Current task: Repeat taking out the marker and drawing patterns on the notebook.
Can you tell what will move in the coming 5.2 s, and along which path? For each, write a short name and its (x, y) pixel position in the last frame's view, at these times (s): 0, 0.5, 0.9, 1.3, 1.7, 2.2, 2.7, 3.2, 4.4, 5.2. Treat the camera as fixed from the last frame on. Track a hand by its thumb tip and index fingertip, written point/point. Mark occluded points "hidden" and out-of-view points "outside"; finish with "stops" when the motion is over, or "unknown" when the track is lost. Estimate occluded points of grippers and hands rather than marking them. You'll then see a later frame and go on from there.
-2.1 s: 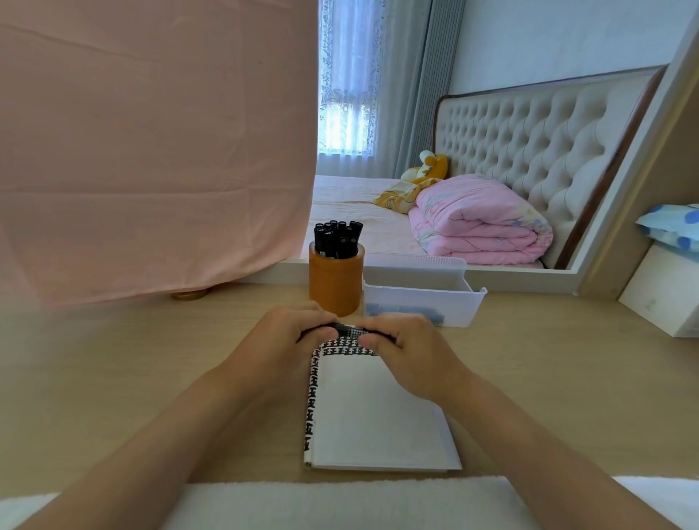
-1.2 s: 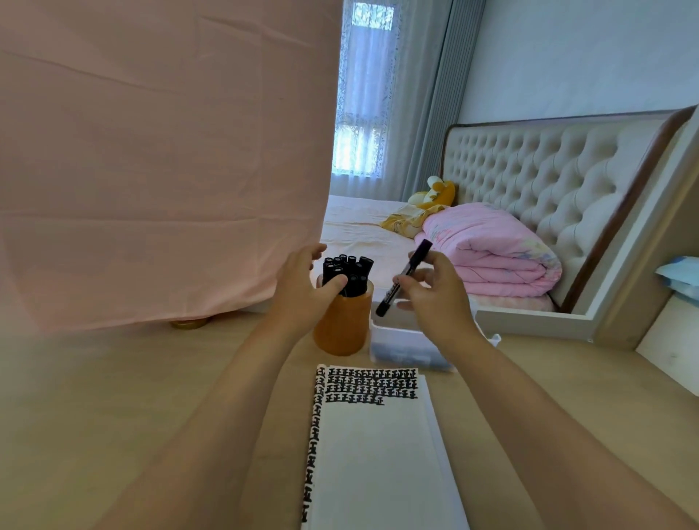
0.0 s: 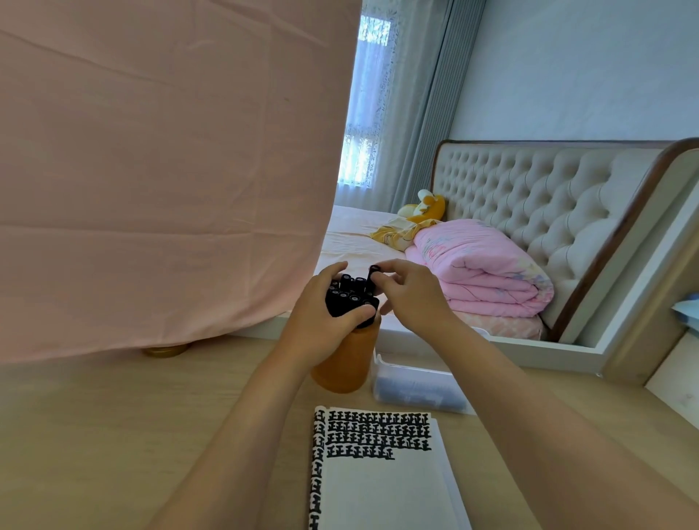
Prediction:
black marker: hidden hidden hidden hidden (412, 365) (403, 335) (438, 371) (457, 399) (398, 432) (419, 404)
black marker cap: hidden hidden hidden hidden hidden hidden (414, 363) hidden (381, 431) (306, 413)
left hand: (373, 307)/(347, 260) (373, 312)/(349, 257) (364, 310)/(352, 267) (381, 321)/(378, 274) (378, 332)/(373, 274) (383, 322)/(374, 270) (413, 371)/(425, 356) (417, 415)/(418, 398) (387, 430)/(382, 415) (309, 407)/(311, 398)
right hand: (375, 269)/(369, 266) (386, 294)/(372, 266) (386, 309)/(373, 267) (408, 362)/(398, 357) (407, 350)/(398, 352) (417, 335)/(404, 332) (448, 385)/(440, 363) (451, 372)/(435, 375) (392, 429)/(402, 455) (427, 403)/(407, 398)

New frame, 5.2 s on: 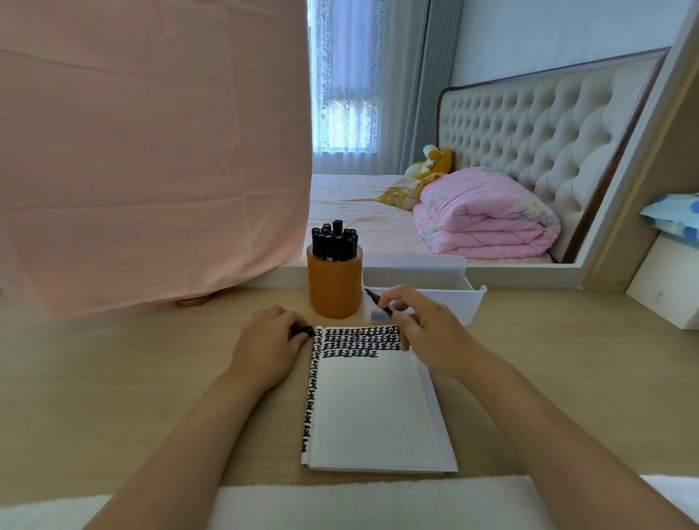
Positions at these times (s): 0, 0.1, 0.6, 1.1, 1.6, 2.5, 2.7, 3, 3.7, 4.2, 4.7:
black marker: (389, 310) (393, 310) (416, 318) (415, 337) (414, 342) (416, 343) (416, 343) (424, 333) (388, 334) (370, 332) (357, 338)
black marker cap: (304, 330) (304, 330) (298, 334) (298, 334) (298, 334) (298, 334) (298, 334) (298, 334) (296, 337) (315, 327) (330, 338)
left hand: (307, 327)/(309, 322) (308, 327)/(309, 321) (375, 370)/(379, 362) (375, 392)/(379, 366) (376, 390)/(381, 363) (375, 390)/(381, 362) (375, 389)/(381, 362) (375, 387)/(381, 360) (300, 336)/(302, 328) (319, 332)/(327, 317) (332, 335)/(342, 334)
right hand: (396, 309)/(378, 306) (402, 306)/(377, 310) (401, 312)/(387, 312) (382, 342)/(390, 345) (383, 347)/(392, 348) (382, 349)/(390, 352) (382, 350)/(392, 353) (388, 334)/(396, 340) (390, 321)/(367, 318) (368, 335)/(360, 321) (359, 341)/(345, 326)

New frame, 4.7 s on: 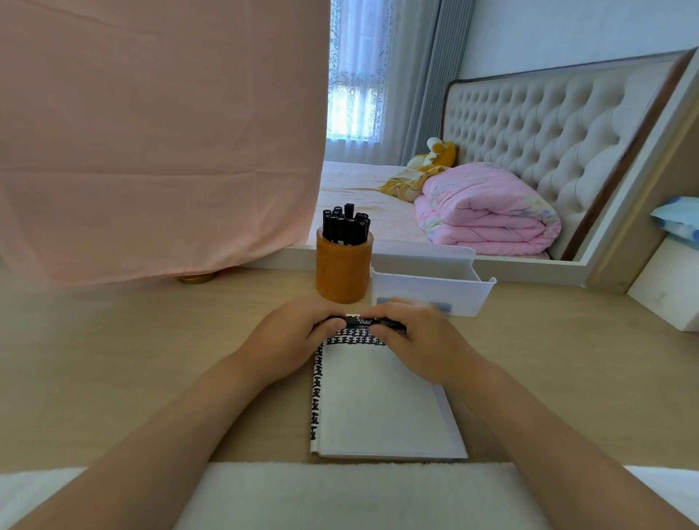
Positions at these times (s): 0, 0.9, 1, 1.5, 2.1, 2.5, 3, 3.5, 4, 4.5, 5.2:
black marker: (369, 322) (372, 314) (383, 295) (403, 202) (367, 201) (360, 199) (362, 204) (359, 217) hidden hidden hidden
black marker: (415, 305) (415, 305) (415, 305) (415, 305) (415, 305) (415, 305) (415, 305) (415, 305) (415, 305) (418, 286) (424, 251)
black marker cap: (342, 321) (351, 304) (368, 278) (422, 179) (373, 184) (361, 185) (366, 192) hidden hidden hidden hidden
left hand: (343, 319)/(352, 318) (358, 311)/(365, 289) (354, 286)/(361, 265) (364, 233)/(324, 197) (368, 240)/(338, 192) (366, 232)/(338, 181) (364, 236)/(341, 202) (364, 246)/(340, 191) (368, 251)/(347, 197) (371, 250)/(344, 195) (398, 236)/(401, 211)
right hand: (370, 326)/(356, 310) (372, 319)/(362, 312) (380, 301)/(372, 295) (404, 202)/(405, 189) (366, 208)/(366, 195) (364, 198)/(358, 178) (372, 183)/(364, 183) (372, 213)/(358, 198) (391, 289)/(390, 288) (401, 282)/(393, 285) (428, 261)/(429, 250)

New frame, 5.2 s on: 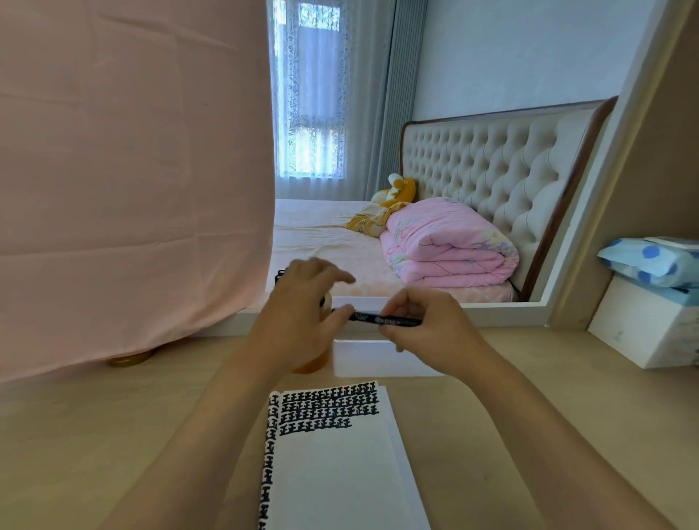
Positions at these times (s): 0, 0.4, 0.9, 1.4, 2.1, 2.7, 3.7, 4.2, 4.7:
black marker: (380, 319) (366, 375) (343, 396) (340, 399) (366, 373) (395, 386) (399, 404) stops
black marker cap: hidden (335, 370) (326, 397) (321, 399) (260, 391) hidden (262, 404) stops
left hand: (351, 305)/(353, 277) (344, 377)/(345, 363) (334, 403)/(339, 387) (326, 396)/(334, 387) (264, 388)/(266, 378) (343, 415)/(348, 405) (361, 463)/(362, 434) stops
right hand: (386, 329)/(386, 319) (382, 379)/(383, 376) (345, 394)/(344, 396) (343, 393)/(339, 399) (369, 378)/(348, 368) (371, 378)/(359, 375) (362, 411)/(371, 417) (363, 412)/(373, 418) (362, 418)/(372, 424)

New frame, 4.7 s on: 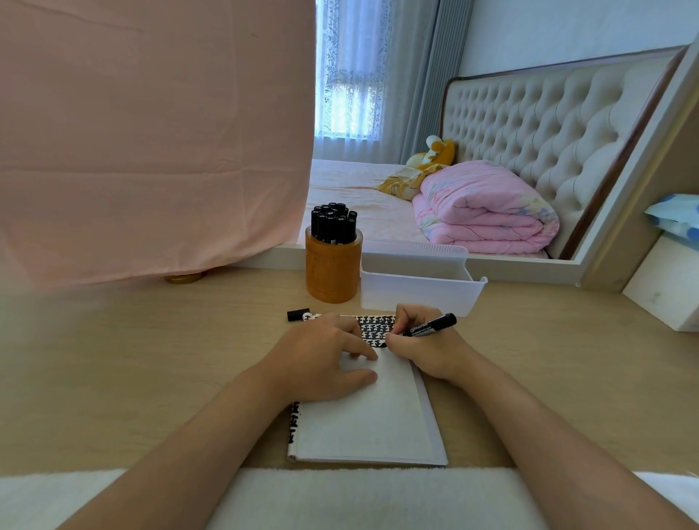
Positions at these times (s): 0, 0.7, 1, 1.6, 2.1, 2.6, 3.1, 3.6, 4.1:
black marker: (422, 330) (411, 302) (399, 313) (379, 310) (366, 320) (364, 320) (403, 230) (373, 205) (349, 220)
black marker cap: (298, 315) (302, 313) (295, 310) (330, 303) (339, 318) (346, 315) (422, 201) (386, 186) hidden
left hand: (382, 368)/(384, 349) (294, 305)/(306, 291) (293, 309)/(297, 302) (328, 310)/(338, 296) (345, 319)/(358, 313) (351, 317)/(361, 310) (334, 230)/(311, 189) (350, 233)/(329, 196) (348, 227)/(330, 197)
right hand: (385, 339)/(394, 342) (398, 304)/(376, 287) (396, 304)/(373, 302) (380, 314)/(371, 301) (372, 323)/(364, 311) (370, 320)/(361, 327) (400, 225)/(397, 225) (370, 208)/(370, 197) (351, 210)/(345, 184)

